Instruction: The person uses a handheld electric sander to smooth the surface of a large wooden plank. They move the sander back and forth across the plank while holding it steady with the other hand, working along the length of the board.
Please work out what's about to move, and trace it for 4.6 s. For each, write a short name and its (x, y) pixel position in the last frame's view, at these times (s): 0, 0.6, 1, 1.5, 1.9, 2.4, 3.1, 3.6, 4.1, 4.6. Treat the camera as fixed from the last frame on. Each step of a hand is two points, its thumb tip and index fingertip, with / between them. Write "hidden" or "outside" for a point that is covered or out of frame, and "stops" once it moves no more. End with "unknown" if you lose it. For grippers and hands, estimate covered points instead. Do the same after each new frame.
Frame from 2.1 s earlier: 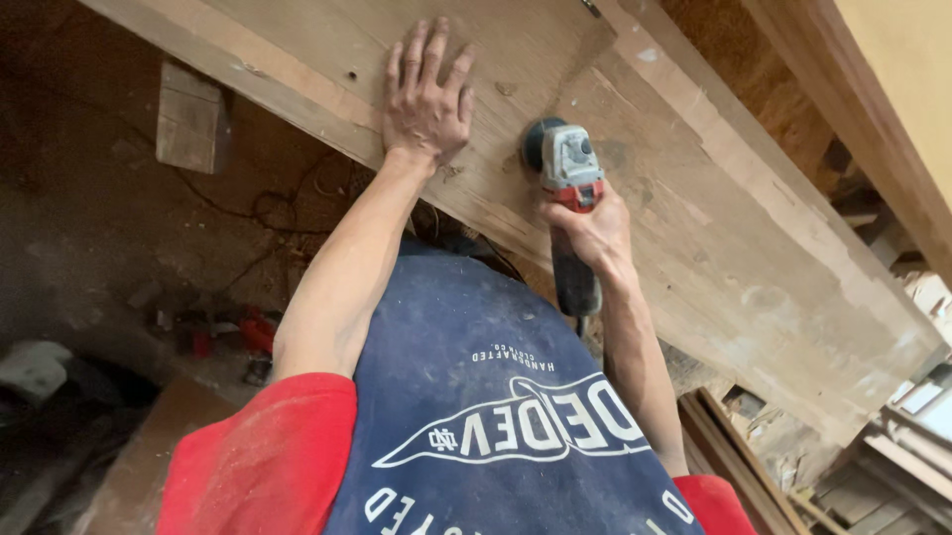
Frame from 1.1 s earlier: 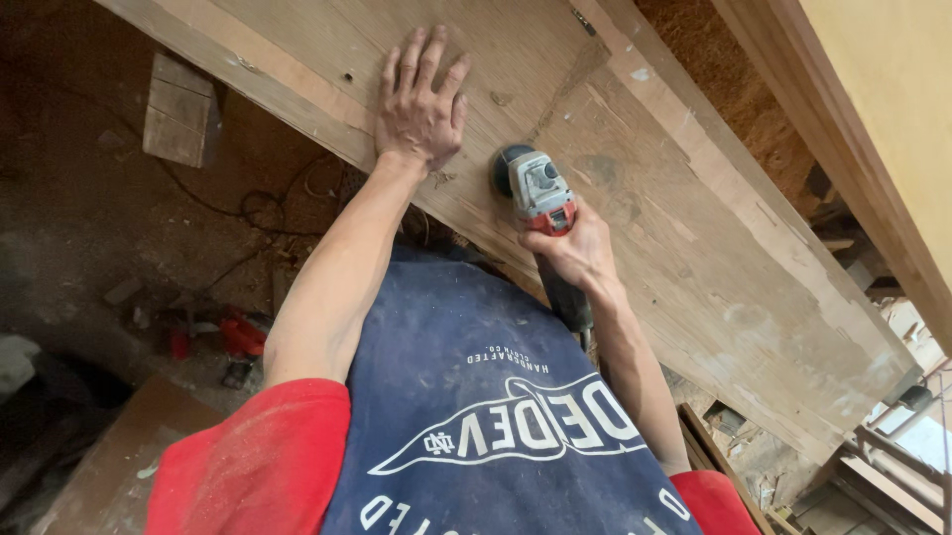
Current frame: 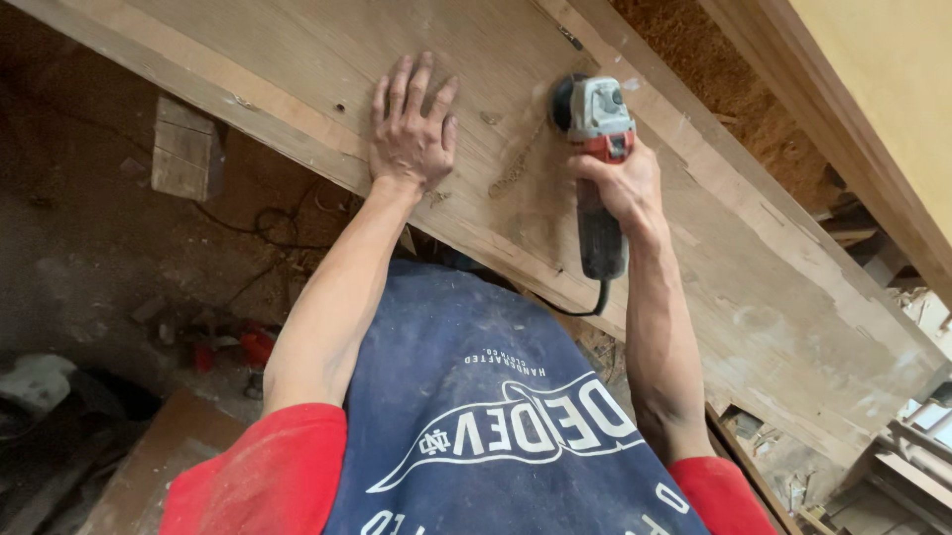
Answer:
gray, red and black electric sander: (602, 149) (567, 221) (554, 237) (527, 252) (526, 247) (543, 236) (546, 228) (558, 204) (572, 200) (596, 152)
right hand: (572, 164)/(585, 150) (540, 236)/(556, 214) (523, 250)/(542, 229) (509, 268)/(532, 237) (511, 264)/(534, 237) (521, 252)/(544, 228) (525, 244)/(550, 220) (535, 215)/(563, 193) (542, 214)/(567, 198) (570, 169)/(595, 153)

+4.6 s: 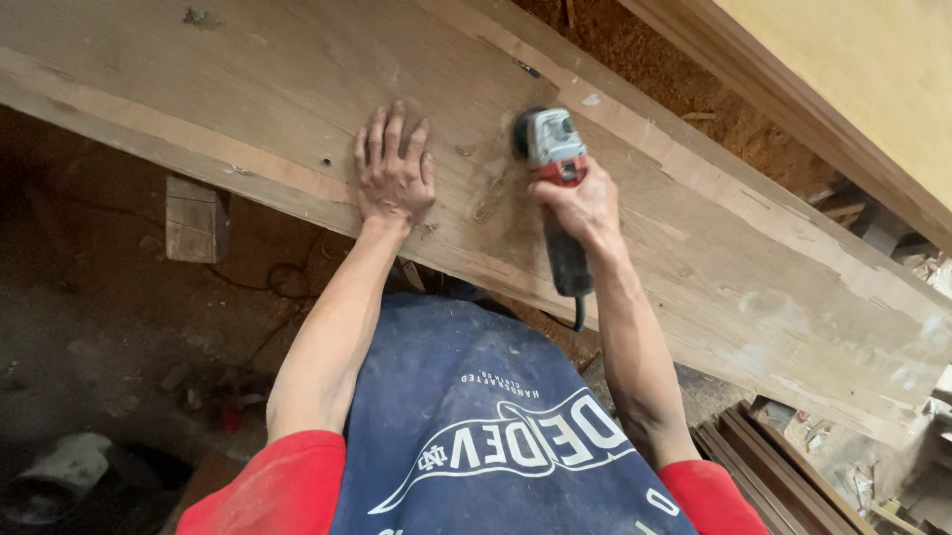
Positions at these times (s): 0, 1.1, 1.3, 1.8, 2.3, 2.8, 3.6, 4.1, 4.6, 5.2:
gray, red and black electric sander: (561, 172) (573, 138) (564, 133) (578, 159) (550, 157) (498, 193) (499, 203) (473, 204) (515, 213) (545, 229)
left hand: (427, 158)/(424, 120) (429, 158)/(425, 119) (427, 160)/(423, 122) (423, 163)/(419, 125) (420, 161)/(414, 120) (403, 155)/(397, 114) (385, 156)/(381, 121) (386, 153)/(380, 120) (392, 150)/(386, 119) (397, 153)/(391, 126)
right hand: (539, 192)/(562, 173) (541, 152)/(557, 137) (540, 151)/(558, 136) (556, 164)/(568, 158) (525, 176)/(544, 158) (473, 208)/(497, 191) (469, 212)/(487, 192) (449, 218)/(471, 197) (488, 228)/(506, 200) (516, 246)/(531, 228)

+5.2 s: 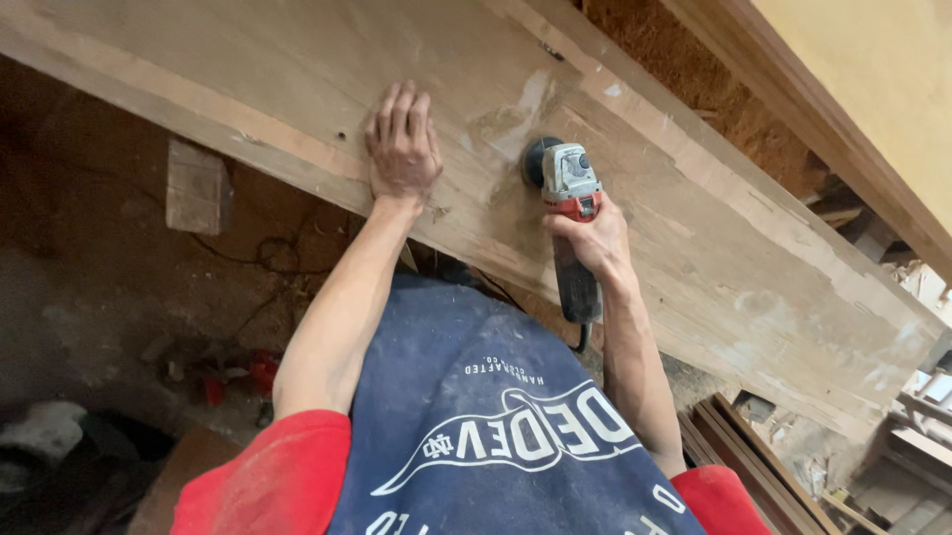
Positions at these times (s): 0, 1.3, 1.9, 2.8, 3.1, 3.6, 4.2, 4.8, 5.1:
gray, red and black electric sander: (574, 207) (523, 258) (566, 240) (581, 122) (585, 130) (620, 176) (627, 180) (553, 159) (527, 178)
left hand: (427, 120)/(424, 92) (426, 107)/(423, 88) (427, 106)/(425, 88) (425, 98)/(423, 78) (427, 95)/(425, 79) (439, 91)/(436, 77) (434, 87)/(432, 70) (427, 103)/(427, 81) (411, 82)/(420, 66)
right hand: (545, 221)/(559, 205) (511, 277)/(533, 235) (539, 251)/(564, 224) (554, 129)/(581, 120) (561, 139)/(581, 128) (595, 177)/(616, 168) (601, 178)/(616, 171) (527, 173)/(543, 153) (501, 189)/(512, 169)

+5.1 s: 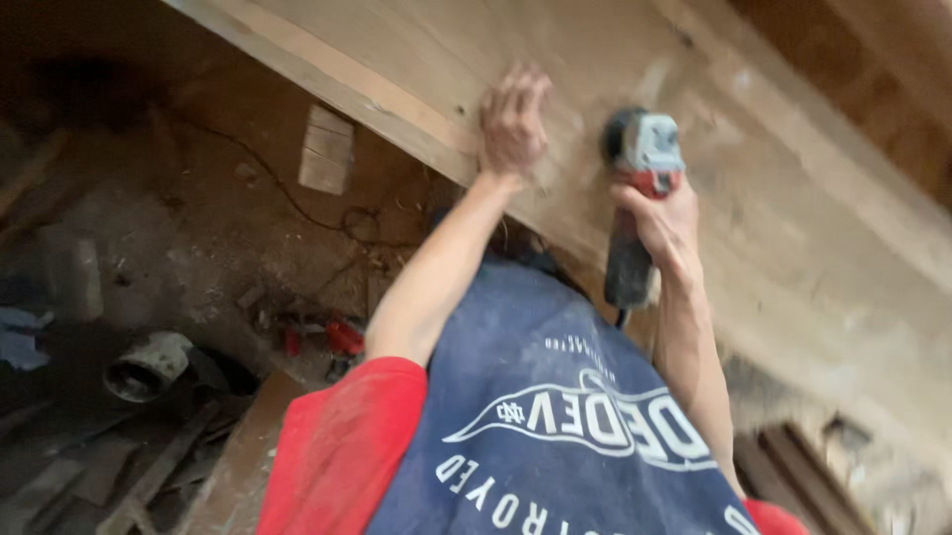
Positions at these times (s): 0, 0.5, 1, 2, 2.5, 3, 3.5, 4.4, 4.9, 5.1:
gray, red and black electric sander: (647, 183) (638, 237) (642, 226) (727, 229) (759, 224) (738, 243) (718, 227) (701, 214) (674, 208) (693, 219)
left hand: (532, 96)/(542, 80) (480, 60)/(485, 45) (485, 50)/(486, 26) (593, 153)/(597, 116) (625, 154)/(628, 111) (621, 165)/(627, 121) (608, 160)/(608, 117) (581, 139)/(583, 97) stops
right hand: (619, 194)/(631, 174) (605, 236)/(628, 218) (617, 233)/(644, 221) (707, 220)/(716, 214) (737, 218)/(741, 217) (718, 232)/(723, 233) (692, 225)/(706, 220) (676, 218)/(698, 211) (650, 213)/(678, 203) (662, 222)/(675, 208)

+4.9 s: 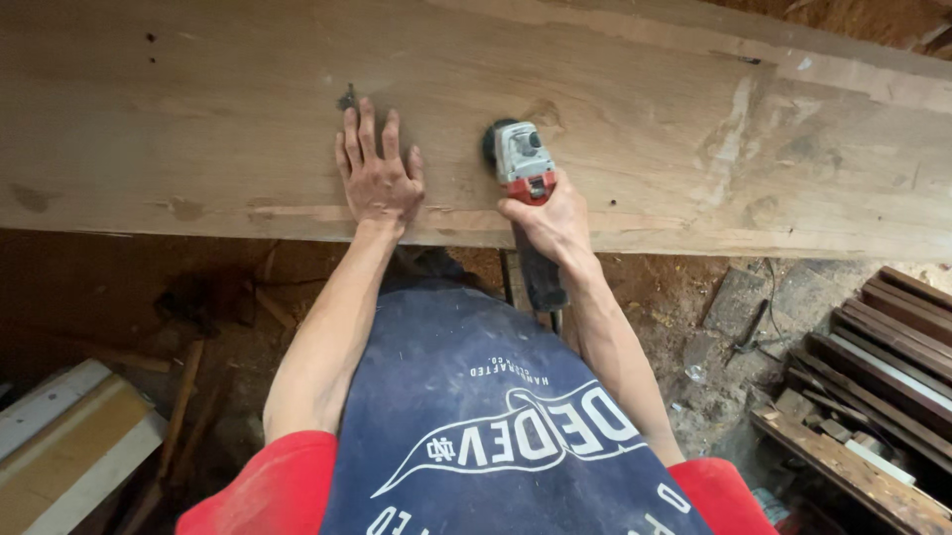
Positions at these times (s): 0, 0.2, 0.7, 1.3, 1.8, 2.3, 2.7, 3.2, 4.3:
gray, red and black electric sander: (531, 187) (553, 190) (511, 188) (563, 160) (547, 176) (508, 200) (490, 250) (683, 302) (734, 248)
left hand: (414, 151)/(392, 112) (413, 153)/(392, 116) (414, 151)/(394, 114) (407, 150)/(386, 113) (341, 159)/(326, 141) (139, 176)/(132, 201) (148, 161)/(152, 181) (263, 151)/(266, 167) (541, 131)/(516, 81)
right hand: (507, 204)/(536, 178) (521, 208)/(535, 185) (490, 202)/(522, 170) (532, 177)/(553, 161) (522, 190)/(542, 170) (477, 223)/(508, 187) (471, 272)/(504, 236) (661, 301)/(676, 288) (720, 246)/(723, 241)

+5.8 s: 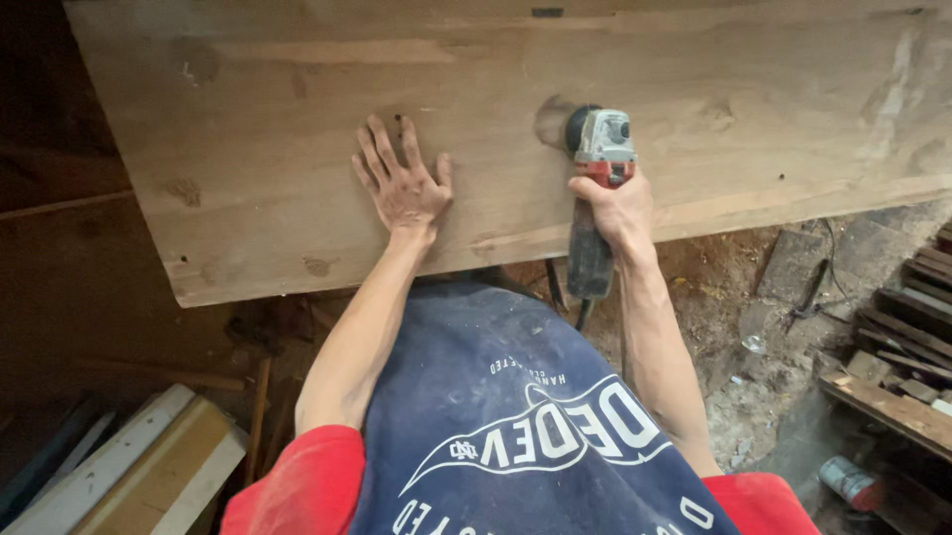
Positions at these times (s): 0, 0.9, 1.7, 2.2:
gray, red and black electric sander: (602, 175) (571, 42) (505, 107) (544, 170)
left hand: (443, 161)/(400, 118) (444, 160)/(396, 116) (441, 158)/(397, 125) (430, 158)/(417, 133)
right hand: (569, 186)/(585, 173) (535, 57)/(543, 43) (483, 132)/(500, 103) (520, 191)/(545, 159)

